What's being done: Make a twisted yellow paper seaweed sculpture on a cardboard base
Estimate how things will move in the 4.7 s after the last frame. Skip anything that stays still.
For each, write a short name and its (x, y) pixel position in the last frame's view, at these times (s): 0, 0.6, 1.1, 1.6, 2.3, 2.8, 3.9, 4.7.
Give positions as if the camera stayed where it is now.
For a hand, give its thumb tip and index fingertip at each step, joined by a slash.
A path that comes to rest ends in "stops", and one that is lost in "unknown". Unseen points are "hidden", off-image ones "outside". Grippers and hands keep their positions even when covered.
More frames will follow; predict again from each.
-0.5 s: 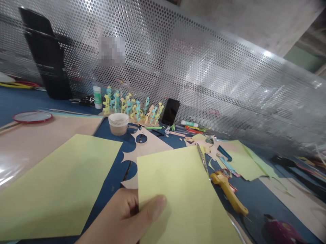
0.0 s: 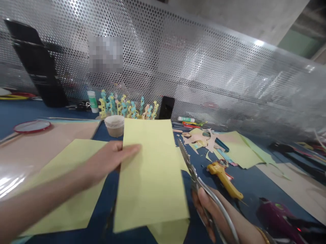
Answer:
yellow paper sheet: (150, 169) (127, 174) stops
grey-handled scissors: (196, 180) (187, 224) (179, 207) stops
narrow yellow paper strip: (183, 163) (189, 173) (197, 133) (171, 130) (159, 133) (150, 134) (162, 139) (159, 150)
left hand: (143, 150)/(143, 159) (169, 156)/(167, 144) (178, 128)/(173, 129) (180, 138)/(182, 140) (163, 136)/(165, 137) (168, 141)/(168, 140) (176, 152)/(173, 152) (178, 156)/(176, 153)
right hand: (195, 189)/(193, 206) (214, 232)/(205, 219) (196, 154)/(192, 141) (171, 138)/(165, 157) (186, 143)/(176, 138) (171, 148)/(166, 148) (184, 171)/(175, 174) (178, 156)/(178, 152)

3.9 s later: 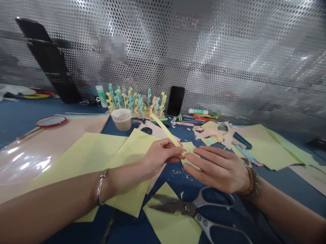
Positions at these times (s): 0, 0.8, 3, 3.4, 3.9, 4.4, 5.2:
narrow yellow paper strip: (168, 133) (166, 145) (184, 144) (188, 147) (173, 171) (167, 173) (175, 172)
right hand: (194, 170)/(184, 173) (188, 153)/(188, 147) (196, 145)/(193, 139) (191, 150)/(190, 145) (191, 151)/(191, 145) (189, 154)/(187, 147) (191, 155)/(184, 148)

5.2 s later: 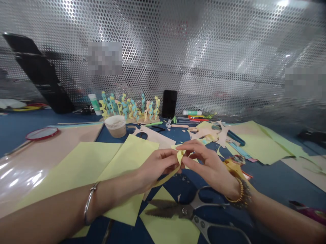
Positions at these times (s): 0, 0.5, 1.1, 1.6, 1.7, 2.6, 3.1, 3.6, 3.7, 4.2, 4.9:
narrow yellow paper strip: (169, 176) (181, 154) (169, 170) (178, 152) (178, 152) (179, 151) (177, 152) (170, 171) (170, 171) (179, 152) (171, 169)
left hand: (182, 157)/(183, 163) (182, 151)/(181, 160) (181, 150)/(183, 154) (180, 156)/(184, 152) (183, 158)/(186, 154) (182, 154)/(179, 155) (180, 151)/(168, 149) (182, 155)/(179, 152) (182, 155)/(179, 152) (180, 151)/(179, 150) (181, 155)/(180, 141)
right hand: (184, 157)/(178, 151) (192, 146)/(191, 142) (186, 149)/(184, 151) (184, 152)/(183, 160) (184, 152)/(185, 161) (183, 153)/(183, 154) (183, 154)/(184, 156) (183, 153)/(184, 155) (183, 153)/(184, 155) (185, 151)/(183, 152) (184, 151)/(184, 155)

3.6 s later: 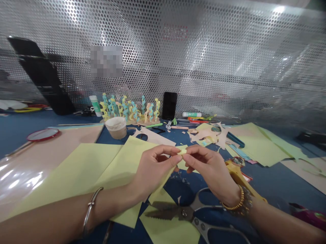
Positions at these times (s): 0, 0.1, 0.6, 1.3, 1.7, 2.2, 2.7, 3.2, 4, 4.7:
narrow yellow paper strip: (171, 172) (171, 172) (179, 153) (171, 171) (170, 173) (172, 159) (178, 151) stops
left hand: (182, 156)/(179, 153) (182, 156)/(179, 154) (180, 152)/(179, 152) (181, 157)/(180, 142) (182, 156)/(183, 148) (181, 153)/(182, 151) (181, 155)/(180, 156) (179, 153)/(177, 156) (178, 153)/(177, 154) (176, 153)/(176, 153)
right hand: (183, 155)/(184, 157) (183, 154)/(184, 156) (185, 153)/(183, 153) (184, 152)/(184, 156) (184, 153)/(184, 158) (183, 150)/(182, 155) (181, 148)/(181, 155) (179, 151)/(180, 158) stops

